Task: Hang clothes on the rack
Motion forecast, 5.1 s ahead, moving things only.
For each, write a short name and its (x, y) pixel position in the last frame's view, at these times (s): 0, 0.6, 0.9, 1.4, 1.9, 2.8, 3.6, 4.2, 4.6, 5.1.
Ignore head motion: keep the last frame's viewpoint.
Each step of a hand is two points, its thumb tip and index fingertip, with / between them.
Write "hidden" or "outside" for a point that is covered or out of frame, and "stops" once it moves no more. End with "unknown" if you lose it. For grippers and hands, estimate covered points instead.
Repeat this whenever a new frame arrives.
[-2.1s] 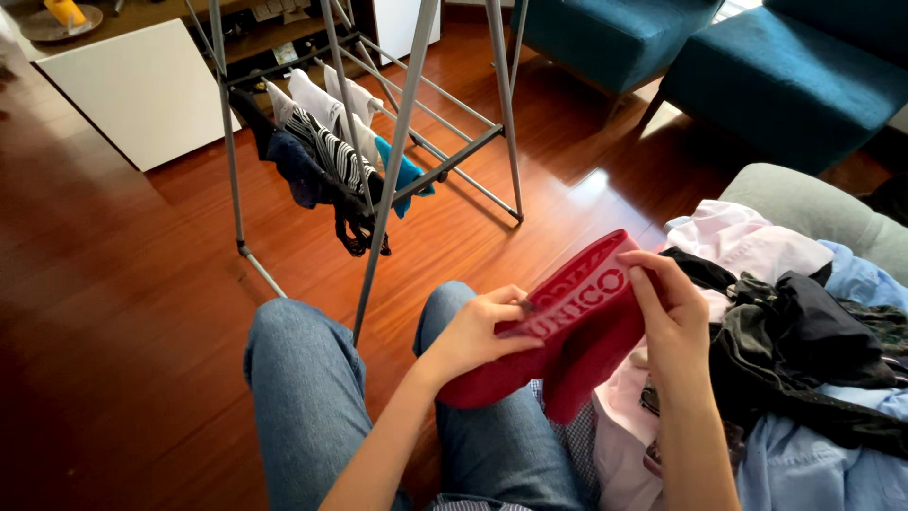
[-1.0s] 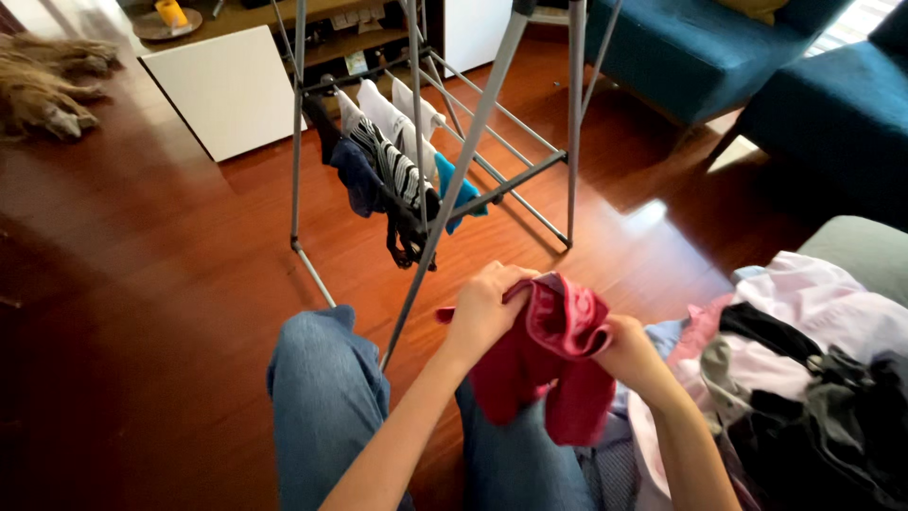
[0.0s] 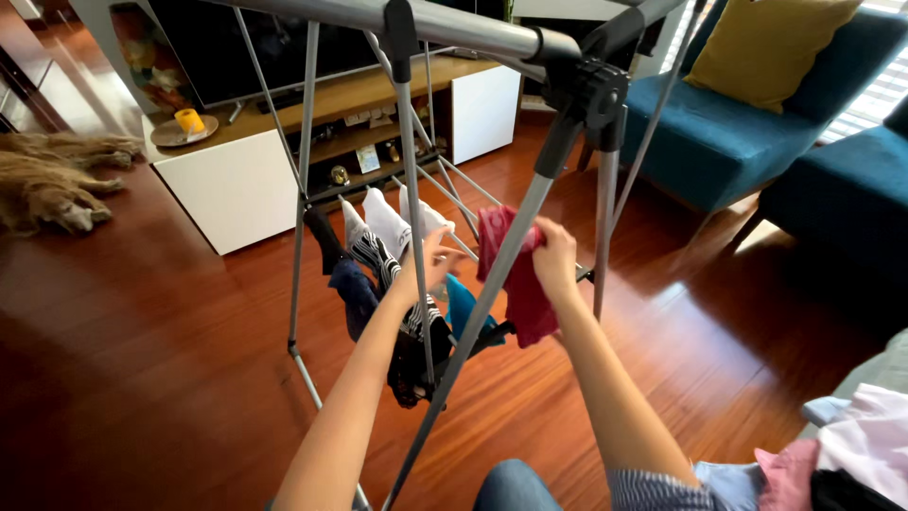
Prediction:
red boxer briefs: (516, 273) (492, 268) (506, 324) (477, 252) (472, 268) (482, 283) (484, 294) stops
left hand: (460, 255)/(456, 228) (479, 278)/(490, 238) (494, 275)/(501, 259) (463, 211)/(458, 207) (436, 234)/(443, 233) (475, 254)/(479, 237) (432, 268)/(442, 259) (516, 481)/(533, 478) outside outside
right hand: (543, 249)/(527, 221) (486, 268)/(494, 269) (504, 257)/(509, 267) (521, 277)/(530, 276) (503, 271)/(519, 271) (500, 302)/(515, 292) (523, 300)/(523, 303) outside/(640, 501) outside outside

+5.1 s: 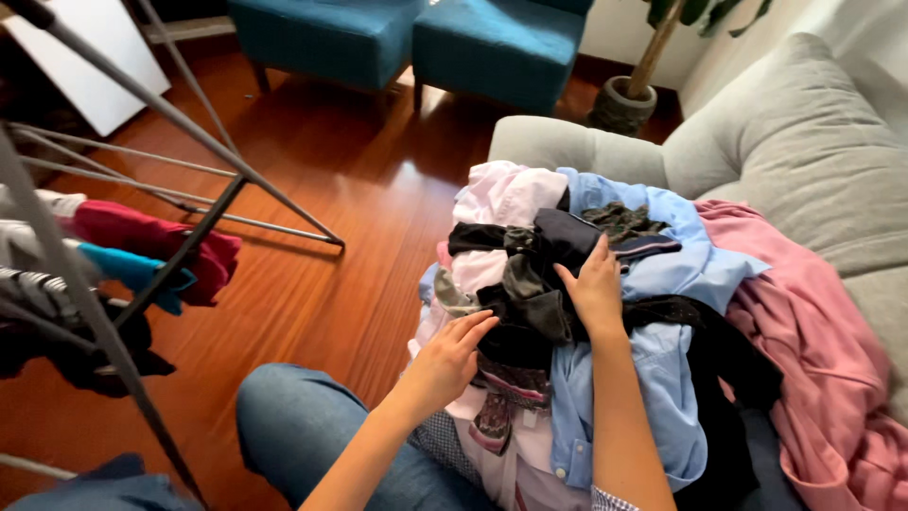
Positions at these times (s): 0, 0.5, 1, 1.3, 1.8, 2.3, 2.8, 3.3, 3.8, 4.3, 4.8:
navy boxer briefs: (570, 238) (587, 223) (390, 317) (331, 342) (338, 382) (329, 312) (263, 206) (271, 213) (229, 265) (201, 327) (166, 384)
gray folding drying rack: (99, 199) (99, 199) (99, 199) (99, 199) (99, 199) (99, 199) (41, 167) (27, 180) outside outside outside
left hand: (472, 355)/(497, 318) (437, 353)/(455, 312) (290, 317)/(301, 299) (257, 337)/(236, 321) (268, 372)/(258, 345) (141, 334)/(58, 321) (137, 320)/(74, 292) (123, 327)/(64, 301) outside outside outside
right hand: (558, 266)/(606, 235) (625, 217)/(623, 203) (450, 297)/(433, 297) (393, 336)/(384, 313) (325, 364)/(324, 349) (284, 269)/(302, 246) (215, 162)/(226, 132) (218, 161)/(227, 153) (159, 223)/(177, 212) (125, 283)/(147, 272) (97, 341)/(108, 315)

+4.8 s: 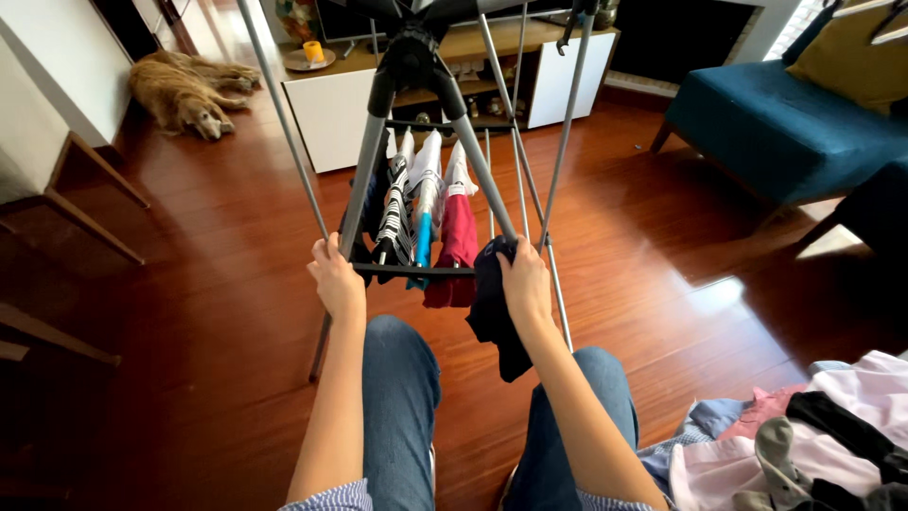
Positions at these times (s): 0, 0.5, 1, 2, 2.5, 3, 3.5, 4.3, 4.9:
navy boxer briefs: (497, 305) (506, 371) (497, 384) (576, 390) (559, 392) (537, 417) (555, 348) (591, 257) (503, 189)
left hand: (349, 269)/(334, 237) (498, 344)/(486, 310) (488, 361)/(489, 336) (461, 333)/(448, 321) (526, 408)/(526, 336) (551, 382)/(548, 365) (552, 336)/(551, 318) (474, 269)/(488, 260) (495, 220)/(491, 200)
right hand: (501, 254)/(514, 243) (504, 344)/(515, 316) (532, 402)/(551, 369) (653, 394)/(667, 342) (551, 378)/(570, 341) (548, 362)/(554, 337) (580, 320)/(582, 328) (606, 212)/(585, 200) (501, 188)/(492, 194)

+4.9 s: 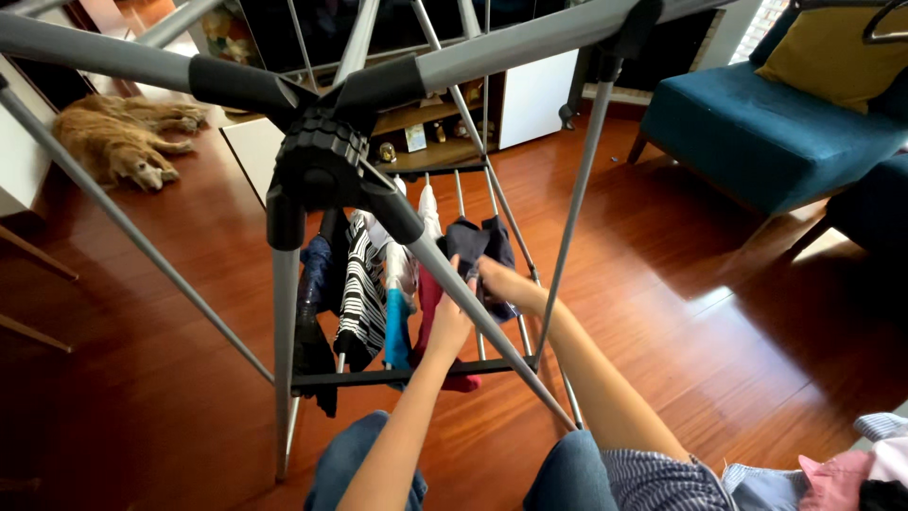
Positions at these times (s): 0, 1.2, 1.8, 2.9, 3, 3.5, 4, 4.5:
navy boxer briefs: (480, 258) (490, 269) (481, 278) (470, 284) (472, 288) (481, 307) (469, 269) (462, 230)
left hand: (474, 299)/(466, 272) (439, 292)/(440, 243) (443, 299)/(444, 255) (465, 317)/(467, 290) (466, 322)/(470, 301) (466, 292)/(471, 284) (469, 263)/(474, 248) (468, 283)/(473, 239)
right hand: (477, 259)/(466, 261) (468, 300)/(461, 279) (496, 279)/(511, 275) (490, 303)/(483, 277) (489, 301)/(481, 279) (485, 333)/(483, 310) (476, 314)/(465, 294) (479, 252)/(470, 251)

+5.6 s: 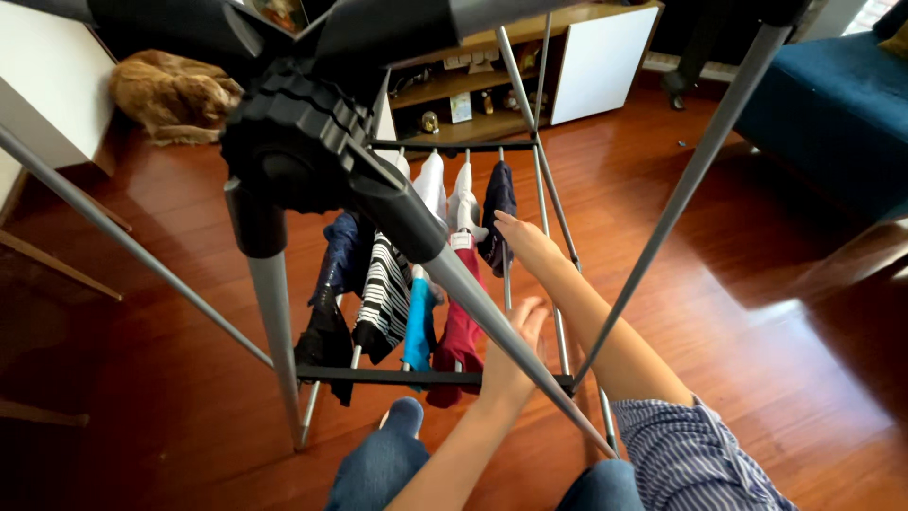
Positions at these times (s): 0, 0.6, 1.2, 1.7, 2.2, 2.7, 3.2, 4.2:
left hand: (535, 334)/(550, 315) (517, 350)/(539, 307) (548, 332)/(555, 326) (537, 327)/(551, 321) (521, 404)/(538, 391) outside outside outside
right hand: (523, 238)/(498, 232) (513, 228)/(496, 214) (509, 241)/(492, 218) (558, 262)/(538, 248) outside outside outside unknown

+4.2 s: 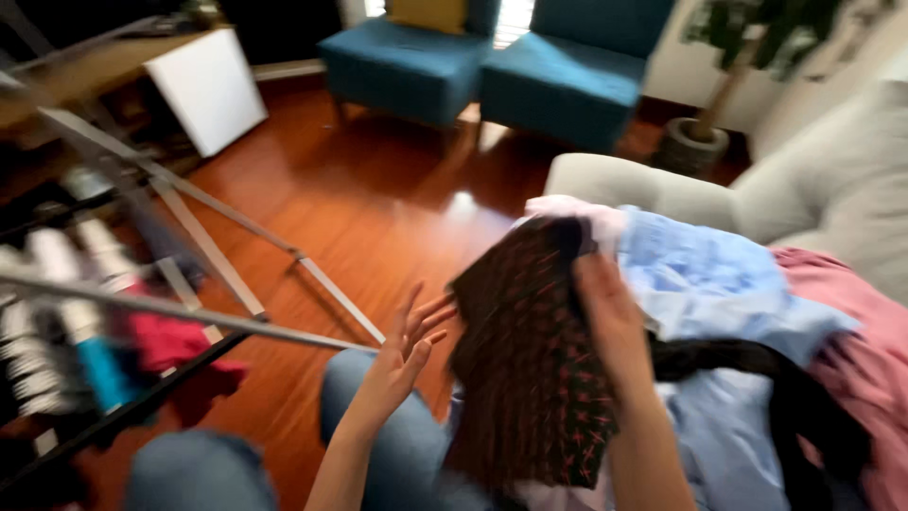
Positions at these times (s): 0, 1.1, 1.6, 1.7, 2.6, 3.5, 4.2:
dark patterned boxer briefs: (532, 355) (348, 413) (385, 390) (397, 383) (375, 387) (288, 443) (275, 423)
left hand: (426, 341)/(420, 283) (296, 401)/(280, 376) (338, 450)/(314, 426) (333, 476)/(324, 449) (213, 407)/(206, 392) (240, 396)/(257, 365) (175, 403)/(163, 368)
right hand: (583, 269)/(577, 244) (401, 353)/(409, 310) (412, 300)/(418, 281) (424, 291)/(433, 271) (476, 280)/(483, 256) (323, 355)/(315, 305) (327, 348)/(325, 347)

